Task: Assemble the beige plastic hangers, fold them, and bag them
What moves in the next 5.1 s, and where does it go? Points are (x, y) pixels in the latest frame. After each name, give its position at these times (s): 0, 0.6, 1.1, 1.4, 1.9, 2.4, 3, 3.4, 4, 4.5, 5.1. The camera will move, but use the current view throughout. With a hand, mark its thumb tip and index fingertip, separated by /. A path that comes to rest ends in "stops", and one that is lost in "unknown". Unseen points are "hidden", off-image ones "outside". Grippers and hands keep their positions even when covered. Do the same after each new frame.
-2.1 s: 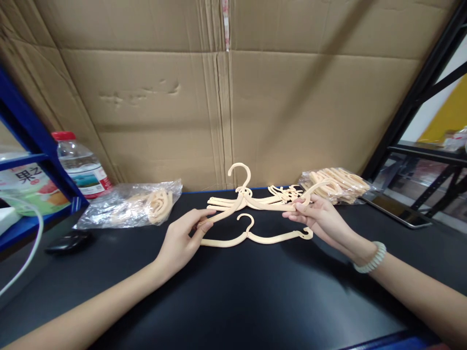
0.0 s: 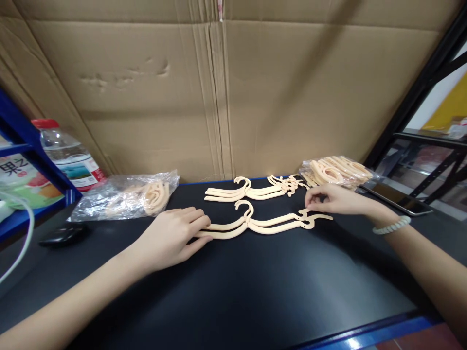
beige plastic hanger: (245, 195) (245, 195) (235, 198) (237, 185) (246, 187) (240, 185) (238, 186) (238, 188) (241, 188) (242, 189) (244, 193)
small beige hanger end hook: hidden (291, 187) (294, 181) (306, 173) (304, 182) (299, 184) (296, 185) (294, 176) (306, 180) (307, 186) (307, 186)
left hand: (208, 233)/(204, 234) (206, 208)/(214, 201) (205, 205)/(207, 205) (204, 201)/(205, 199) (207, 207)/(202, 208) (209, 210)/(202, 211) (209, 211)/(201, 212) (209, 211)/(201, 212) (210, 213)/(199, 214) stops
right hand: (306, 208)/(308, 210) (295, 192)/(288, 192) (300, 181)/(296, 183) (312, 168)/(309, 169) (303, 177)/(303, 177) (300, 182)/(301, 185) (299, 183)/(298, 186) (299, 185)/(298, 183) (295, 193)/(297, 192) (296, 196)/(296, 198) (297, 198)/(299, 199)

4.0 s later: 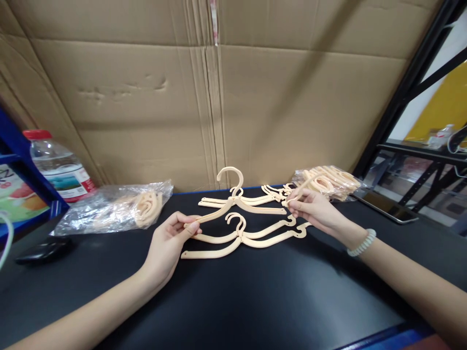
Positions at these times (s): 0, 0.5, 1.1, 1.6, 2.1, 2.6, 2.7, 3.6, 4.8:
beige plastic hanger: (235, 199) (237, 200) (238, 204) (240, 207) (237, 201) (237, 198) (238, 197) (244, 227) (243, 221)
small beige hanger end hook: (298, 191) (299, 197) (299, 196) (295, 196) (300, 193) (300, 194) (300, 193) (315, 219) (301, 218)
left hand: (204, 224)/(193, 226) (202, 224)/(192, 227) (203, 224)/(193, 229) (203, 225)/(193, 229) (203, 225)/(193, 227) (202, 225)/(196, 226) (203, 226)/(197, 227) (204, 250)/(195, 258) (195, 236)/(197, 246)
right hand: (288, 203)/(290, 202) (288, 207)/(289, 208) (290, 208)/(292, 209) (287, 211)/(289, 211) (288, 209)/(291, 207) (286, 205)/(291, 205) (286, 204)/(290, 205) (315, 218)/(313, 216) (299, 225)/(305, 223)

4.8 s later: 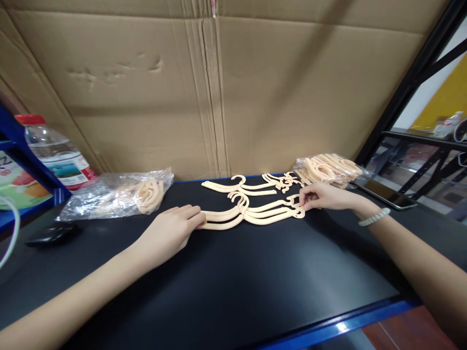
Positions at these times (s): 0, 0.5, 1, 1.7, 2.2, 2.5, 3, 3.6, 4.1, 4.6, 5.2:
beige plastic hanger: (240, 190) (240, 190) (240, 190) (240, 190) (239, 188) (239, 188) (235, 174) (226, 190) (222, 195) (225, 201) (230, 204)
small beige hanger end hook: hidden hidden hidden (292, 176) (290, 175) (287, 176) (291, 154) (288, 178) (295, 190) (291, 189) (287, 192)
left hand: (196, 221)/(199, 231) (203, 222)/(203, 224) (210, 229)/(218, 213) (209, 222)/(217, 207) (214, 191)/(221, 185) (221, 191)/(222, 187) (220, 179)/(218, 179) (209, 215)/(209, 212) (209, 215)/(208, 210) (210, 217)/(210, 211) (212, 217)/(213, 213)
right hand: (299, 211)/(304, 209) (300, 204)/(301, 205) (286, 194)/(279, 194) (299, 176)/(290, 175) (291, 174)/(287, 177) (281, 177)/(281, 173) (294, 150)/(289, 151) (291, 176)/(285, 178) (284, 193)/(285, 192) (286, 197)/(286, 201) (280, 205)/(284, 208)

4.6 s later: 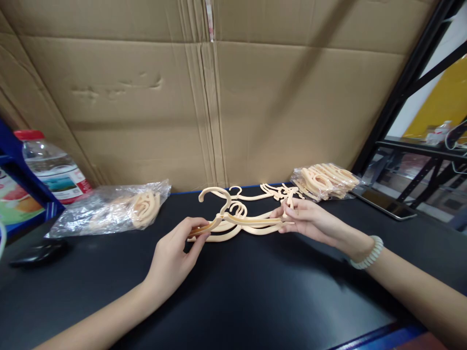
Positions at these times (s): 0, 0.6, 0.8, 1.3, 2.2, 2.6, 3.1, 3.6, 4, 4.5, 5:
beige plastic hanger: (223, 215) (227, 218) (227, 217) (223, 208) (237, 231) (240, 230) (239, 231) stops
small beige hanger end hook: (289, 202) (285, 205) (286, 202) (293, 199) (301, 234) (301, 226) (298, 225) (300, 227) stops
left hand: (207, 232)/(207, 226) (208, 233)/(210, 229) (208, 233)/(210, 228) (208, 231)/(210, 226) (208, 246)/(208, 252) (209, 246)/(216, 245) (205, 242)/(212, 240) (209, 243)/(215, 242) (211, 245)/(216, 243) (204, 236)/(209, 235) (212, 208)/(217, 202)
right hand: (284, 211)/(285, 215) (278, 219)/(282, 221) (279, 219)/(284, 219) (280, 212)/(281, 213) (299, 232)/(302, 231) (303, 223)/(305, 224) (303, 221)/(302, 223) (303, 219)/(300, 222) (298, 204)/(298, 208) (301, 192)/(296, 193) (280, 190)/(281, 185)

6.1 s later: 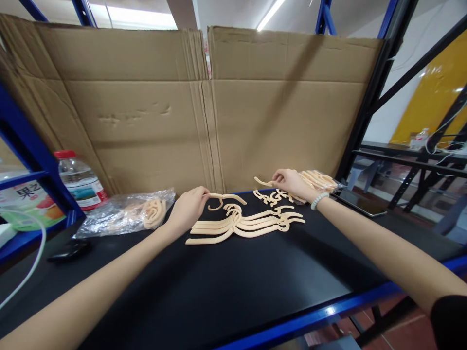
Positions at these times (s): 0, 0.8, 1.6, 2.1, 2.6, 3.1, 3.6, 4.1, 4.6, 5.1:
beige plastic hanger: (221, 197) (227, 202) (219, 210) (219, 214) (218, 214) (217, 214) (218, 215) (218, 216) (217, 208) (210, 201)
small beige hanger end hook: (269, 184) (277, 190) (278, 192) (273, 199) (273, 196) (277, 196) (269, 198) (271, 197) (275, 197) (275, 201)
left hand: (208, 194)/(209, 197) (211, 209)/(214, 210) (210, 224)/(213, 215) (211, 226)/(214, 218) (211, 225)/(213, 217) (211, 224)/(213, 217) (211, 225)/(214, 219) (212, 225)/(213, 221) (211, 223)/(212, 217) (205, 218)/(205, 213)
right hand: (274, 183)/(272, 182) (266, 197)/(273, 197) (269, 203)/(273, 206) (268, 212)/(271, 212) (267, 209)/(271, 208) (268, 208)/(269, 207) (265, 213)/(269, 215) (263, 212)/(268, 212) (264, 206)/(268, 207) (279, 198)/(278, 196)

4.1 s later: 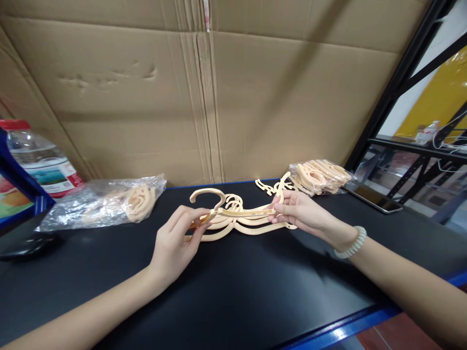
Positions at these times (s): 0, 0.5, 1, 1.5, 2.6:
beige plastic hanger: (216, 211) (215, 201) (205, 192) (235, 233) (237, 230)
small beige hanger end hook: (282, 189) (287, 189) (286, 194) (299, 224) (304, 218)
left hand: (207, 222)/(210, 216) (207, 219)/(208, 212) (199, 212)/(199, 206) (217, 247)/(220, 251) (222, 253)/(225, 222)
right hand: (271, 207)/(276, 206) (272, 200)/(277, 201) (291, 191)/(289, 188) (301, 223)/(302, 221) (256, 236)/(256, 207)

